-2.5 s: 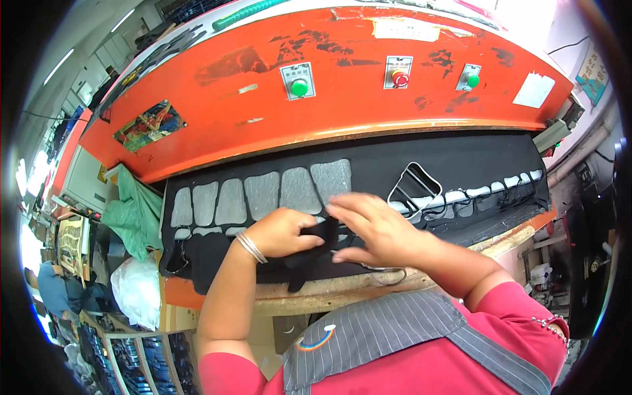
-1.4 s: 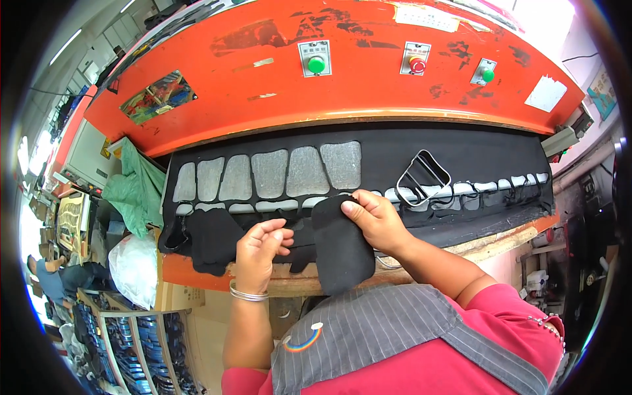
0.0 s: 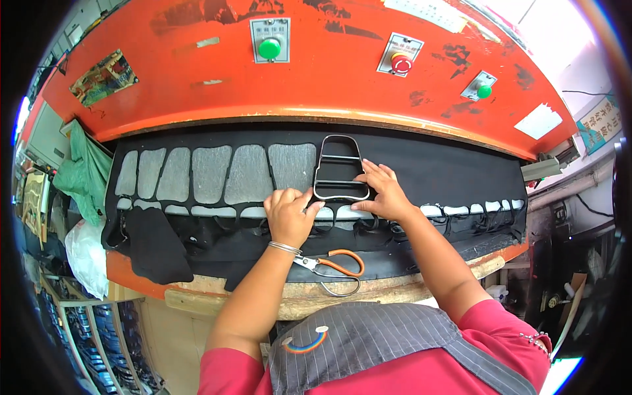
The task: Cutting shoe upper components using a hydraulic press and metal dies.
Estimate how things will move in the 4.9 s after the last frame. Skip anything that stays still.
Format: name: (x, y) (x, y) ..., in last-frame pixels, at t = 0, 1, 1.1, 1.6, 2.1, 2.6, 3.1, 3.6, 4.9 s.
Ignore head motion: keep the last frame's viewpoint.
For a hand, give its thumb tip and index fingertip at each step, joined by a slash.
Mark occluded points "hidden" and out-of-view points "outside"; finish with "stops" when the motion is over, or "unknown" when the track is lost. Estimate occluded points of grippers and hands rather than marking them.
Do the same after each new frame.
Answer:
metal cutting die: (341, 168) hidden hidden hidden (338, 151) (348, 163) (390, 271) (400, 175) (401, 139)
black cut fabric piece: hidden hidden hidden hidden hidden (360, 159) (368, 271) (185, 248) (162, 263)
wood-edged sliding press table: (331, 294) (331, 294) (331, 294) (333, 217) (330, 265) (340, 302) stops
left hand: (321, 206)/(311, 192) (275, 67)/(276, 72) (282, 71)/(273, 81) (314, 218)/(309, 214) (317, 249)/(308, 250) (326, 235)/(305, 209) (368, 291)/(365, 234) (177, 247)/(166, 232) (287, 75)/(278, 87)
right hand: (354, 210)/(357, 180) (497, 75)/(509, 76) (485, 64)/(504, 66) (347, 235)/(349, 211) (348, 244)/(346, 234) (351, 191)/(355, 185) (390, 246)/(359, 250) (386, 213)/(383, 177) (506, 84)/(522, 86)

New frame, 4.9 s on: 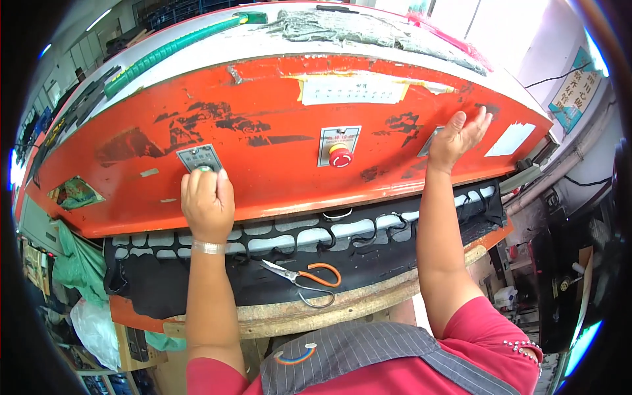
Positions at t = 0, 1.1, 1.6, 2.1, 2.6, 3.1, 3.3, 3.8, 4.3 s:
metal cutting die: (338, 212) (343, 236) (375, 276) (379, 273) (372, 277) (388, 237) (394, 233) (390, 238) (390, 238)
orange-handled scissors: (304, 279) (304, 279) (304, 279) (304, 279) (304, 279) (304, 279) (304, 279) (289, 304) (299, 313)
black cut fabric piece: hidden hidden (353, 266) (317, 251) (326, 291) (318, 290) (329, 285) (308, 271) (301, 278)
left hand: (221, 174)/(217, 188) (335, 287)/(320, 266) (379, 300)/(335, 242) (309, 245)/(291, 232) (309, 298)/(301, 294) (304, 295)/(282, 282) (334, 296)/(312, 277) (302, 268)/(298, 259) (310, 264)/(304, 260)
right hand: (461, 117)/(483, 110) (332, 266)/(334, 234) (378, 275)/(365, 256) (387, 265)/(373, 252) (372, 271)/(361, 259) (366, 258)/(382, 232) (360, 253)/(377, 235) (312, 318)/(306, 306) (322, 323)/(315, 312)

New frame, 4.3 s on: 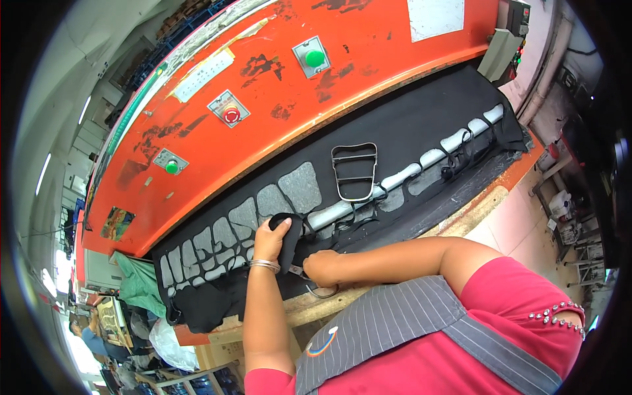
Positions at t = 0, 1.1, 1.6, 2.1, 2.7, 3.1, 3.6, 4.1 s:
metal cutting die: (354, 172) (354, 172) (354, 172) (354, 172) (309, 208) (296, 215) (334, 140) (327, 130)
orange-handled scissors: (306, 276) (330, 236) (320, 251) (340, 266) (342, 201) stops
black cut fabric piece: (287, 237) (280, 249) (273, 257) (264, 267) (293, 233) (276, 226) (212, 266) (197, 259)
left hand: (289, 221)/(288, 220) (274, 232)/(273, 230) (258, 246)/(256, 242) (244, 267)/(247, 258) (280, 241)/(288, 222) (278, 233)/(299, 233) (198, 253)/(184, 254) (326, 167)/(312, 156)
right hand: (325, 282)/(319, 272) (319, 231)/(343, 252) (310, 245)/(331, 268) (345, 274)/(346, 253) (309, 234)/(319, 218) (295, 231)/(301, 225) (300, 128)/(312, 119) (345, 148)/(337, 121)

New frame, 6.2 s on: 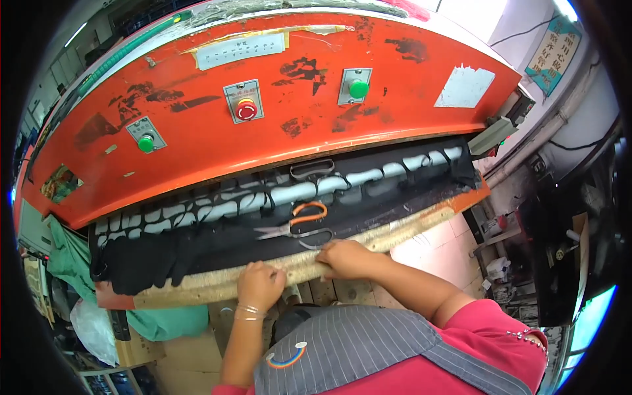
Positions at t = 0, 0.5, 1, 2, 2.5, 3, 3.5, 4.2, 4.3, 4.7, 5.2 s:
metal cutting die: (312, 169) (317, 200) (347, 233) (353, 185) (352, 186) (349, 182) hidden hidden hidden (352, 185) (365, 195)
black cut fabric piece: hidden hidden (322, 211) (322, 201) (260, 271) (246, 278) (238, 241) stops
wood-edged sliding press table: (296, 269) (313, 312) (313, 312) (313, 312) (313, 312) (313, 312) (313, 312) (311, 258) (309, 255) (338, 328) (338, 328)
left hand: (279, 270)/(273, 274) (313, 254)/(306, 236) (340, 225)/(338, 215) (313, 197)/(309, 196) (236, 268)/(229, 258) (211, 261)/(192, 249) (136, 176)/(140, 177) (339, 250)/(329, 251) (336, 248)/(327, 250) (361, 255)/(351, 251) (372, 255)/(334, 225)
right hand: (323, 272)/(321, 258) (301, 199)/(308, 186) (342, 221)/(333, 211) (366, 217)/(374, 203) (368, 217)/(375, 203) (365, 210)/(369, 189) (358, 116)/(368, 107) (377, 252)/(375, 231) (375, 250)/(374, 231) (369, 232)/(362, 210) (374, 229)/(363, 201)

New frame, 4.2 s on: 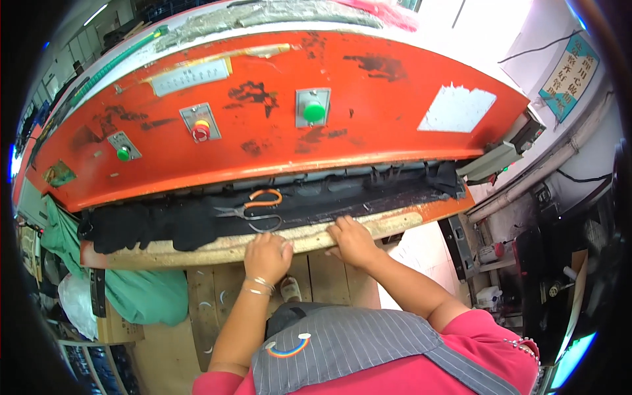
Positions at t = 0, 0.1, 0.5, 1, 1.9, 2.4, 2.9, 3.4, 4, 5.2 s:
metal cutting die: hidden hidden (312, 186) (323, 199) (358, 194) (357, 193) (355, 192) (344, 168) hidden (349, 198)
black cut fabric piece: hidden hidden hidden (328, 190) (206, 290) (200, 296) stops
wood-edged sliding press table: (276, 244) (273, 241) (282, 314) (282, 314) (282, 314) (282, 314) (282, 314) (282, 314) (260, 234) (275, 312)
left hand: (290, 245)/(283, 244) (289, 243)/(281, 243) (307, 255)/(301, 249) (323, 256)/(292, 220) (200, 265)/(182, 251) (345, 228)/(334, 213) (343, 226)/(333, 210) (180, 161)/(166, 156) (226, 198)/(214, 180) (324, 192)/(323, 189)
right hand: (331, 253)/(332, 233) (330, 251)/(332, 233) (321, 234)/(320, 211) (326, 232)/(323, 202) (371, 176)/(363, 170) (362, 224)/(369, 198) (366, 223)/(370, 198) (348, 162)/(360, 131) (309, 228)/(318, 211) (333, 194)/(342, 182)

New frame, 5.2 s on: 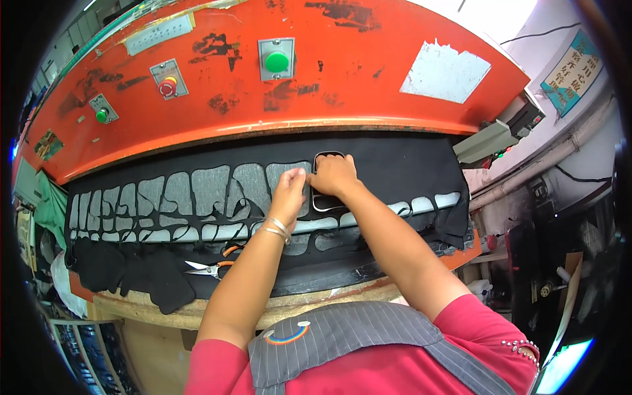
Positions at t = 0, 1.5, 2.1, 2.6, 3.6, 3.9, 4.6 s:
metal cutting die: (331, 183) (385, 162) (385, 162) (384, 162) (365, 173) (364, 162) hidden
black cut fabric piece: hidden (334, 194) (325, 199) (178, 266) (168, 276) stops
left hand: (300, 170)/(301, 170) (339, 174)/(327, 167) (322, 179)/(313, 172) (162, 241)/(161, 231) (351, 216)/(347, 190) (353, 207)/(348, 181) (96, 150)/(83, 147)
right hand: (312, 176)/(323, 165) (326, 259)/(326, 250) (235, 281)/(232, 269) (369, 191)/(391, 170) (377, 207)/(382, 177) (378, 196)/(381, 168) (255, 83)/(271, 75)

